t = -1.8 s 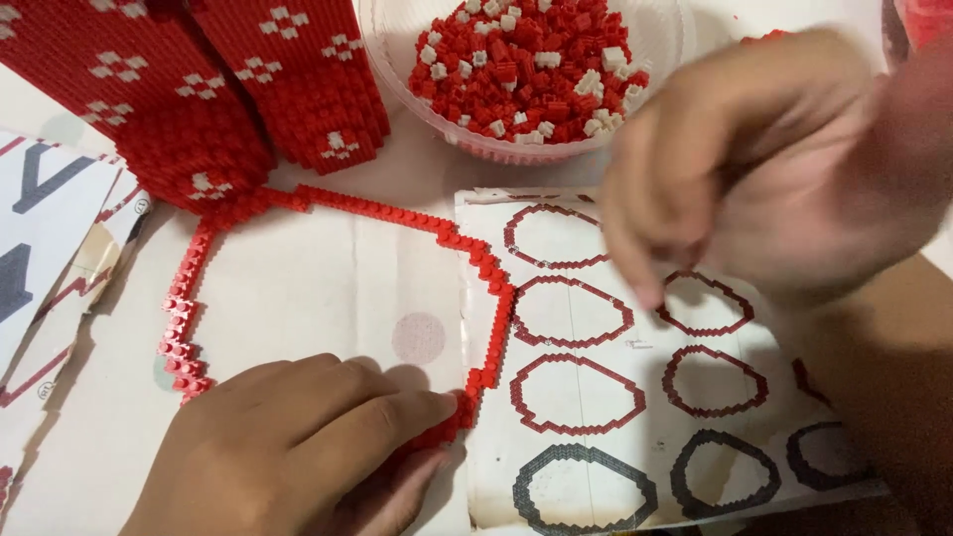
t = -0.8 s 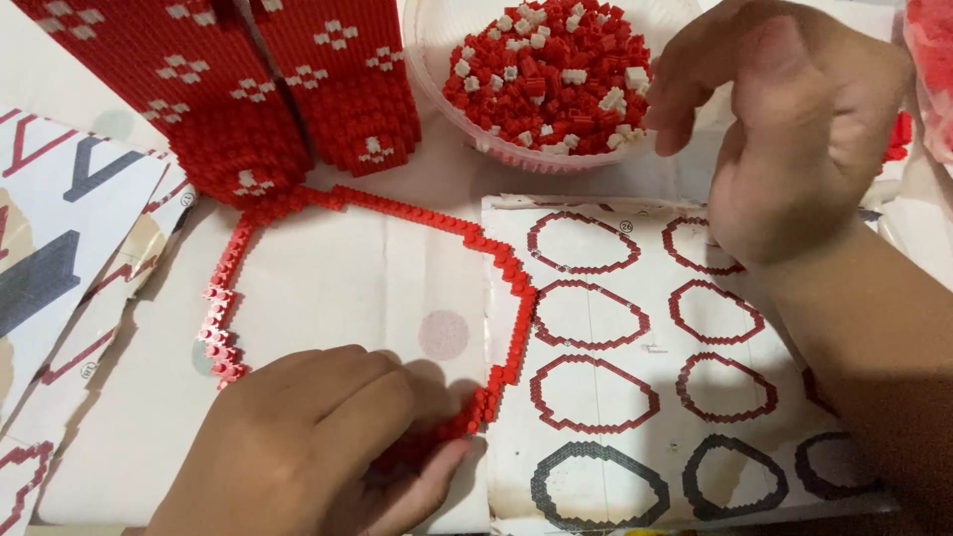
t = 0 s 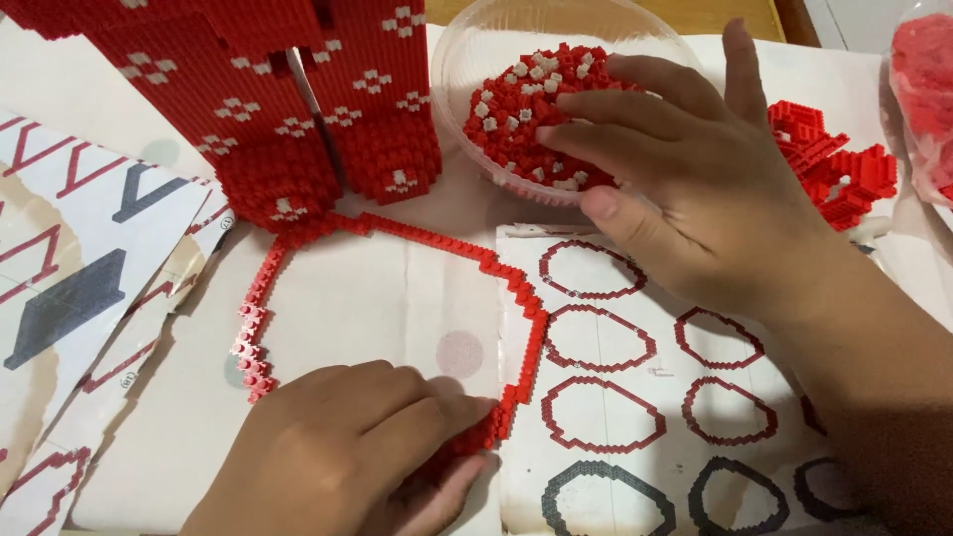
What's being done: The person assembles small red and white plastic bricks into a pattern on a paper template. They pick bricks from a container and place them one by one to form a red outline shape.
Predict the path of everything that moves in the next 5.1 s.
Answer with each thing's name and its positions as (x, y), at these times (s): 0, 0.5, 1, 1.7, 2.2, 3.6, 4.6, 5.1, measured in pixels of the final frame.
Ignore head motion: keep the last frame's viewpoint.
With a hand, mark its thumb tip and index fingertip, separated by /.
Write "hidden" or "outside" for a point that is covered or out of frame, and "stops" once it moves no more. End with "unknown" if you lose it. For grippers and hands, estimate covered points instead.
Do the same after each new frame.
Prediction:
small red brick: hidden hidden hidden hidden (615, 142) (484, 337) (503, 413) (506, 412)
left hand: (486, 448)/(471, 408) (487, 447)/(475, 411) (486, 443)/(475, 411) (487, 440)/(472, 410) (488, 444)/(476, 408) (482, 450)/(454, 435) (483, 442)/(441, 435) (484, 439)/(444, 436)
right hand: (594, 190)/(554, 141) (581, 205)/(562, 190) (617, 173)/(575, 176) (618, 191)/(595, 209) (627, 139)/(628, 30) (484, 334)/(479, 328) (509, 422)/(507, 412) (513, 414)/(514, 408)

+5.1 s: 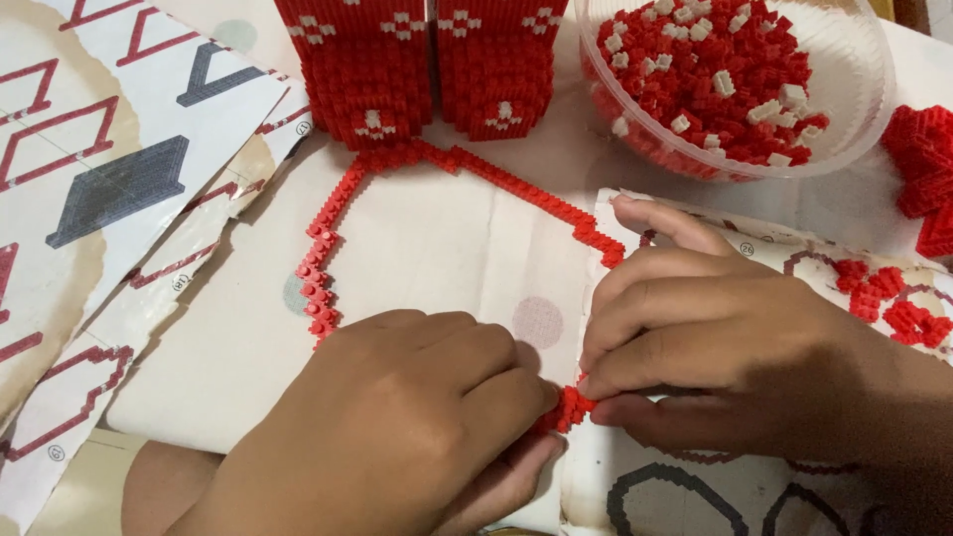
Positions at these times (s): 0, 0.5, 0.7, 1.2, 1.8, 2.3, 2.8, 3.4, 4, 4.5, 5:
left hand: (556, 422)/(509, 410) (554, 423)/(512, 409) (553, 421)/(510, 410) (557, 421)/(527, 400) (560, 415)/(524, 399) (557, 414)/(524, 398) (558, 414)/(524, 399) (562, 422)/(538, 398) (565, 422)/(537, 399) (560, 426)/(530, 402) (561, 427)/(547, 397)
right hand: (590, 401)/(592, 395) (592, 389)/(597, 404) (595, 384)/(601, 404) (587, 389)/(599, 399) (592, 383)/(592, 403) (595, 378)/(599, 400) (612, 362)/(612, 408) (605, 365)/(623, 411) (632, 382)/(670, 420) (611, 378)/(673, 428) (694, 366)/(646, 370)

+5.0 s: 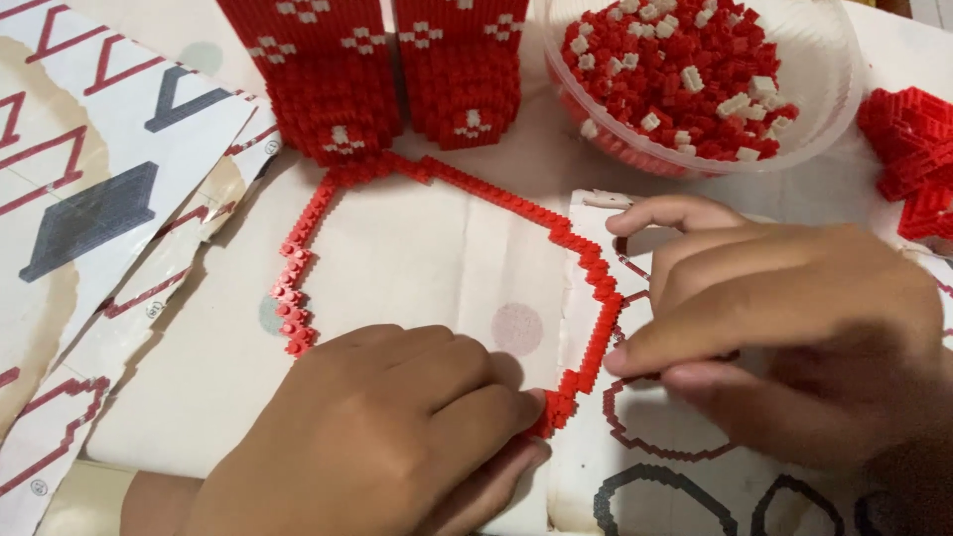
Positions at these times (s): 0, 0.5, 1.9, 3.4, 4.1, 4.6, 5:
small red brick: hidden hidden hidden (935, 316) (908, 309) (580, 377) (576, 370)
left hand: (543, 436)/(528, 406) (543, 426)/(560, 406) (548, 418)/(558, 388) (539, 435)/(548, 396) (511, 442)/(531, 391) (544, 458)/(502, 418) (536, 431)/(495, 417)
right hand: (666, 370)/(623, 374) (866, 263)/(769, 258) outside/(910, 167) outside/(927, 71) (911, 336)/(920, 302) (592, 382)/(628, 359) (580, 401)/(576, 358)

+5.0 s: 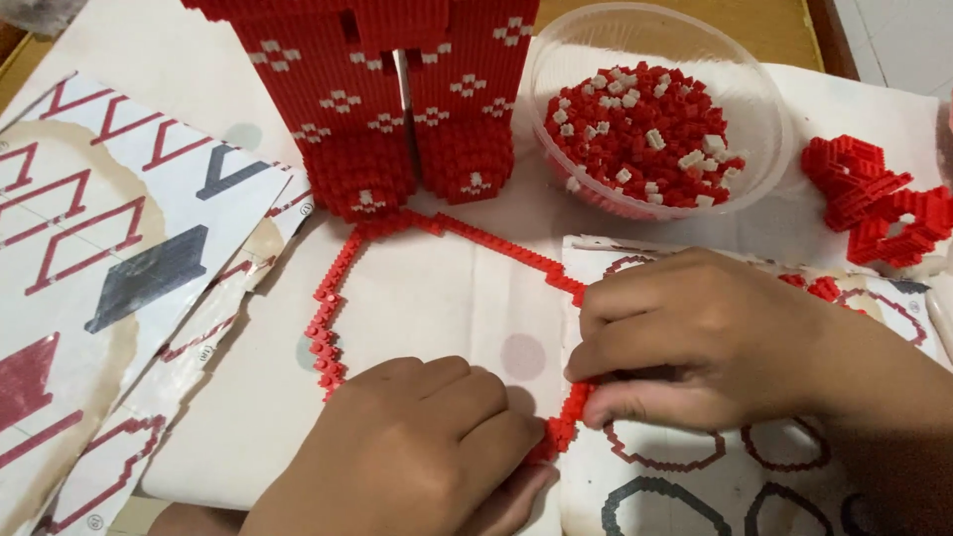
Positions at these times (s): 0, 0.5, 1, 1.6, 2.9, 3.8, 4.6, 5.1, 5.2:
red brick ring outline: (454, 338) (457, 344) (473, 360) (470, 354) stops
small red brick: (579, 390) (544, 363) (541, 350) (559, 444) (554, 462) (560, 461) (554, 466) (575, 443) (573, 446)
left hand: (548, 446)/(511, 435) (549, 425)/(504, 434) (544, 452)/(509, 446) (546, 476)/(535, 450) (542, 474)/(524, 451) (546, 476)/(528, 456) (546, 477)/(519, 457) (547, 483)/(529, 454) (548, 484)/(558, 457)
right hand: (584, 417)/(578, 380) (538, 371)/(527, 337) (544, 357)/(539, 351) (570, 452)/(555, 443) (563, 451)/(568, 474) (560, 455)/(574, 468) (555, 459)/(562, 472) (584, 449)/(572, 435) (580, 451)/(571, 448)

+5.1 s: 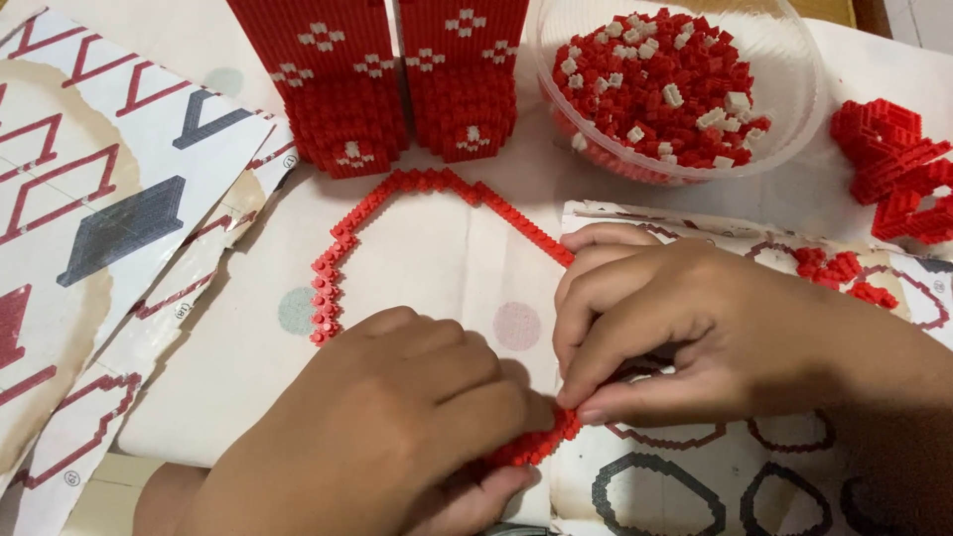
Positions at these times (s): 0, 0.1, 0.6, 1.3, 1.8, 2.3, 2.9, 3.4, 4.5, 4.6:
red brick ring outline: (462, 320) (461, 318) (467, 316) (502, 315) stops
left hand: (536, 456)/(519, 426) (537, 457)/(549, 430) (531, 436)/(539, 439) (530, 446)/(561, 411) (524, 437)/(554, 410) (519, 447)/(538, 409) (531, 440)/(565, 400) (530, 443)/(548, 402) (544, 460)/(541, 405) (556, 491)/(546, 407)
right hand: (577, 423)/(565, 408) (573, 425)/(563, 422) (569, 415)/(571, 428) (619, 333)/(588, 320) (615, 322)/(576, 317) (604, 321)/(572, 310) (601, 322)/(570, 310) (582, 298)/(641, 287) (563, 288)/(615, 299) (573, 285)/(620, 296)

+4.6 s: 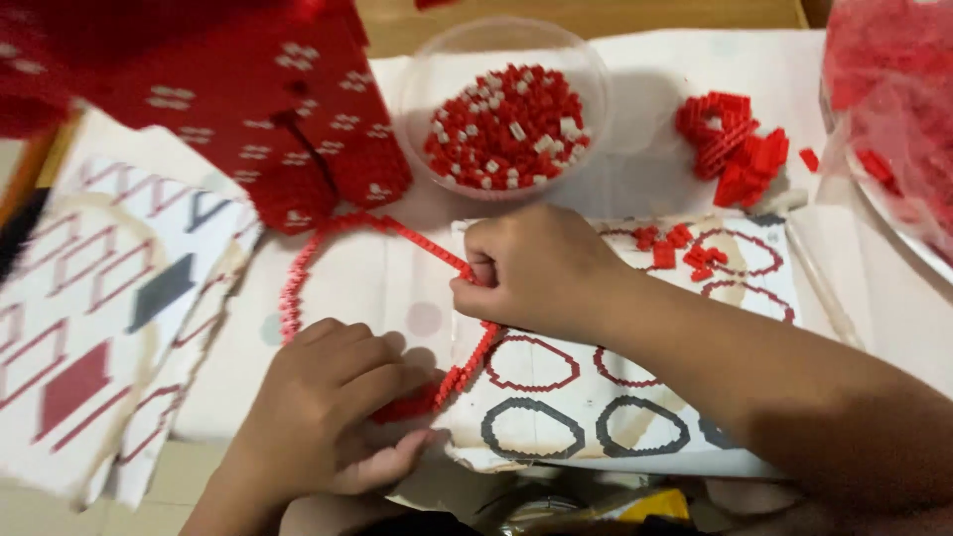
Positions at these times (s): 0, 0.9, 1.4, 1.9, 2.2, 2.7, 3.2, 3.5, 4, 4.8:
left hand: (437, 429)/(430, 374) (380, 398)/(388, 392) (414, 405)/(411, 400) (413, 398)/(411, 398) (404, 395)/(409, 395) (405, 400)/(414, 396) (405, 399)/(410, 396) (405, 402)/(398, 401) (394, 400)/(423, 385) (393, 402)/(425, 386)
right hand: (465, 287)/(498, 290) (537, 342)/(516, 303) (567, 437)/(555, 386) (554, 422)/(535, 349) (553, 423)/(540, 346) (552, 422)/(545, 345) (556, 422)/(545, 344) (556, 421)/(551, 357) (554, 422)/(545, 343) (554, 422)/(543, 344)

